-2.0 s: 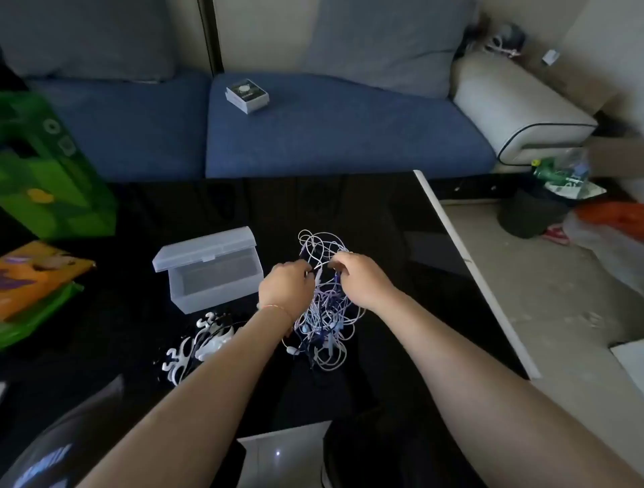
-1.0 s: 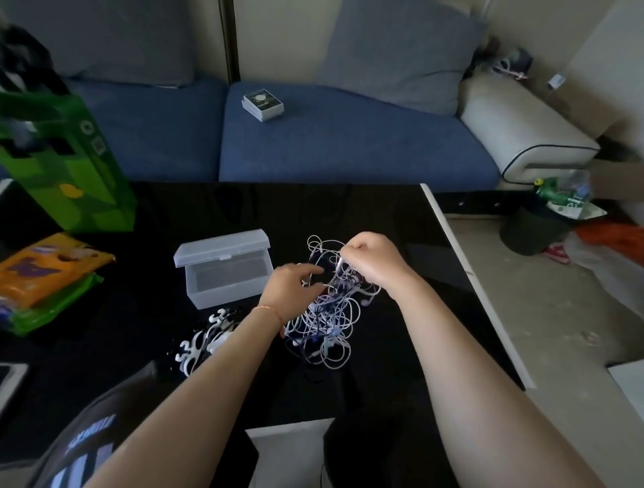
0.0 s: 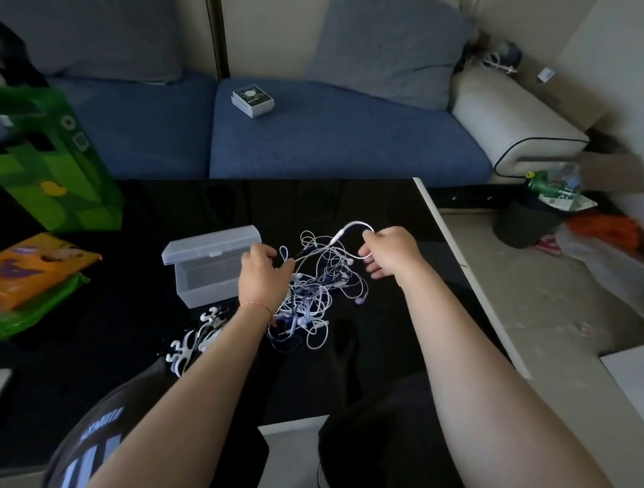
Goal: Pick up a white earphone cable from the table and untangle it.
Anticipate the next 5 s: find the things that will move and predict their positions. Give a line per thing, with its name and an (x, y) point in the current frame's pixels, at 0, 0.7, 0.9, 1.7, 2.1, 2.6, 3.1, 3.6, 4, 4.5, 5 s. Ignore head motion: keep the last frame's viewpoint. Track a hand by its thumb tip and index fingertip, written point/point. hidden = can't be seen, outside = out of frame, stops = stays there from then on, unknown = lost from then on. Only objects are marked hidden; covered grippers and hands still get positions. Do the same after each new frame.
white earphone cable: (340, 233) (362, 235) (346, 233) (334, 273) (339, 235) (346, 241) (333, 273) (334, 288) (336, 273) (333, 238) (356, 269)
tangled bundle of earphones: (314, 294) (322, 298) (322, 298) (322, 305) (330, 299) (330, 303) (328, 317) (326, 315) (322, 305) (331, 302) (330, 305)
left hand: (288, 258)/(280, 257) (314, 267)/(316, 274) (333, 233)/(343, 237) (329, 276)/(332, 268) (322, 277)/(326, 263) (335, 244)/(346, 251) (347, 288)/(351, 281) (322, 295)/(328, 289) (279, 270)/(293, 259) (329, 289)/(333, 279) (334, 272)/(333, 277)
right hand: (368, 234)/(362, 256) (393, 204)/(385, 219) (370, 242)/(378, 253) (338, 269)/(343, 279) (364, 204)/(357, 211) (373, 236)/(369, 240) (322, 251)/(324, 270) (334, 286)/(336, 288) (367, 267)/(367, 277) (347, 218)/(340, 223) (362, 227)/(356, 229)

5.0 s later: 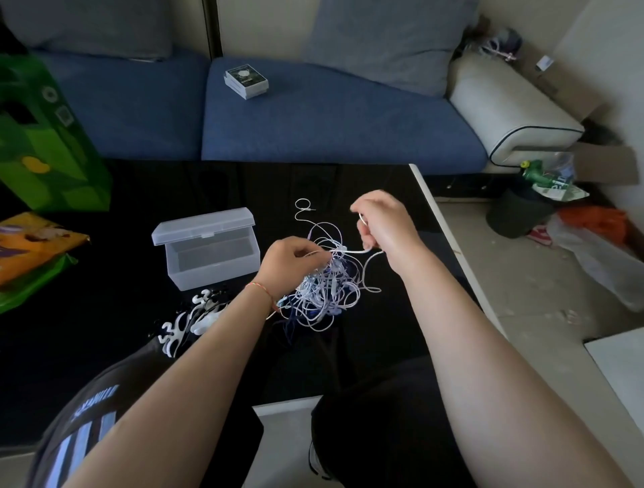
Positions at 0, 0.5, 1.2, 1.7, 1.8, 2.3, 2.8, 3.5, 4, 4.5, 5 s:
white earphone cable: (350, 252) (330, 254) (327, 243) (332, 224) (323, 227) (336, 208) (350, 215) (308, 216) (311, 198) (330, 186) (302, 237)
left hand: (328, 254)/(327, 259) (322, 249)/(323, 255) (312, 255)/(331, 244) (325, 244)/(327, 218) (331, 240)/(339, 236) (271, 225)/(293, 237) (364, 257)/(352, 248) (282, 204)/(303, 208) (310, 248)/(312, 242) (329, 237)/(336, 244) (334, 245)/(337, 254)
right hand: (358, 209)/(351, 210) (335, 258)/(331, 255) (335, 232)/(330, 234) (346, 216)/(337, 216) (335, 217)/(330, 220) (375, 220)/(369, 243) (370, 187)/(368, 205) (309, 239)/(311, 244) (331, 228)/(329, 237) (351, 180)/(346, 188) (320, 236)/(317, 237)

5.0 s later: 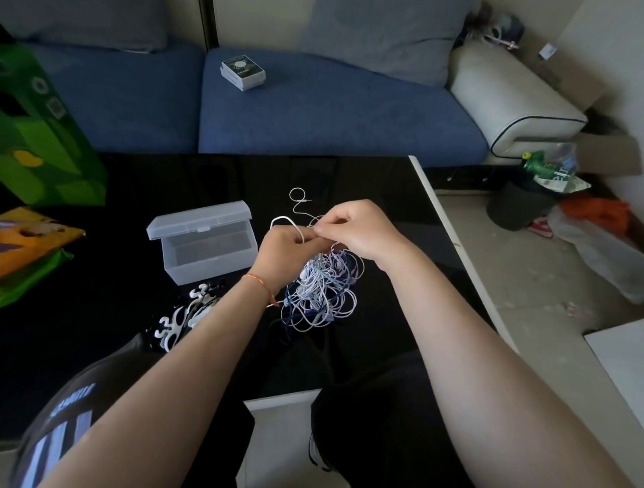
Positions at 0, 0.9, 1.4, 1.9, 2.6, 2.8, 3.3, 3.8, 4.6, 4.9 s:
white earphone cable: (299, 229) (323, 202) (341, 217) (314, 251) (321, 268) (322, 267) (318, 265) (326, 268) (327, 260) (324, 259)
left hand: (331, 237)/(334, 247) (336, 256)/(347, 244) (327, 255)/(328, 264) (326, 261)/(329, 268) (315, 261)/(308, 278) (324, 267)/(315, 282) (297, 269)/(297, 280) (321, 283)/(316, 273) (330, 274)/(327, 280) (321, 259)/(317, 269)
right hand: (317, 228)/(314, 230) (346, 186)/(339, 189) (382, 216)/(379, 229) (329, 239)/(316, 242) (328, 277)/(336, 283) (336, 267)/(338, 279) (333, 267)/(336, 273) (339, 255)/(352, 265) (338, 241)/(333, 253) (341, 246)/(335, 252)

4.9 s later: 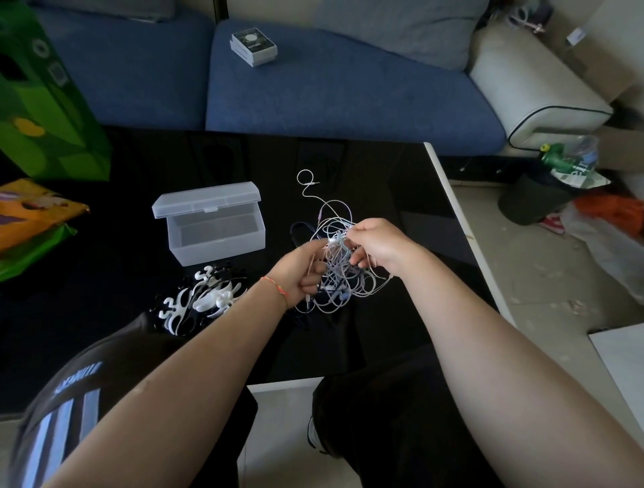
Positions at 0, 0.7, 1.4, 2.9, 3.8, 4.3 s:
white earphone cable: (334, 246) (331, 249) (336, 248) (348, 258) (341, 236) (334, 213)
left hand: (330, 245)/(327, 256) (337, 259)/(322, 264) (337, 243)/(323, 263) (336, 249)/(332, 262) (324, 223)/(339, 243) (331, 222)/(340, 231)
right hand: (352, 234)/(346, 239) (351, 235)/(348, 237) (341, 247)/(344, 257) (356, 252)/(356, 260) (365, 221)/(348, 190) (353, 191)/(346, 192)

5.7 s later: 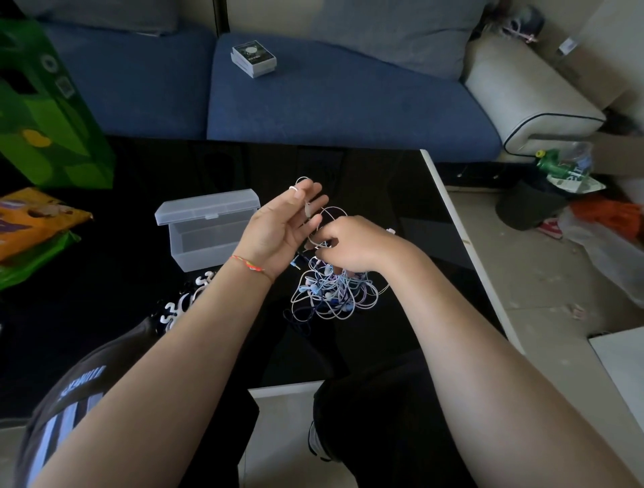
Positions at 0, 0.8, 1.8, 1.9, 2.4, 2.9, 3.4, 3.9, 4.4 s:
white earphone cable: (307, 211) (323, 237) (307, 217) (314, 221) (321, 222) (321, 238) (320, 240) (321, 217) (299, 209)
left hand: (300, 194)/(312, 183) (329, 230)/(344, 238) (310, 218)/(324, 214) (317, 230)/(331, 222) (327, 220)/(341, 227) (325, 230)/(340, 242) (326, 227)/(338, 234) (323, 220)/(339, 211) (299, 197)/(309, 185)
right hand: (316, 247)/(307, 251) (332, 213)/(331, 217) (322, 228)/(317, 239) (325, 222)/(321, 230) (332, 206)/(324, 210) (331, 224)/(324, 225) (330, 217)/(322, 224) (330, 214)/(320, 220) (304, 242)/(309, 258)

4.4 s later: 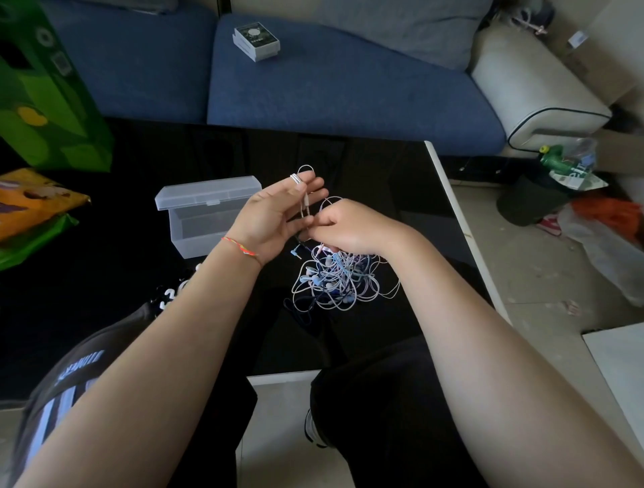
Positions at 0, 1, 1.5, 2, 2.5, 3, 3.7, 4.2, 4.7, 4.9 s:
white earphone cable: (303, 197) (323, 207) (305, 205) (297, 215) (319, 218) (315, 192) (312, 204) (315, 199) (310, 187) (308, 193)
left hand: (303, 185)/(314, 173) (322, 196)/(340, 194) (307, 190)/(317, 193) (294, 198)/(298, 200) (324, 206)/(340, 217) (312, 181)/(324, 172) (310, 198)/(326, 206) (316, 186)/(326, 189) (306, 175)/(321, 170) (308, 182)/(326, 187)
right hand: (308, 231)/(313, 248) (333, 191)/(324, 202) (318, 228)/(320, 244) (321, 227)/(317, 234) (334, 195)/(334, 198) (323, 212)/(316, 222) (323, 215)/(319, 220) (330, 184)/(316, 194) (325, 222)/(315, 231) (326, 225)/(322, 232)

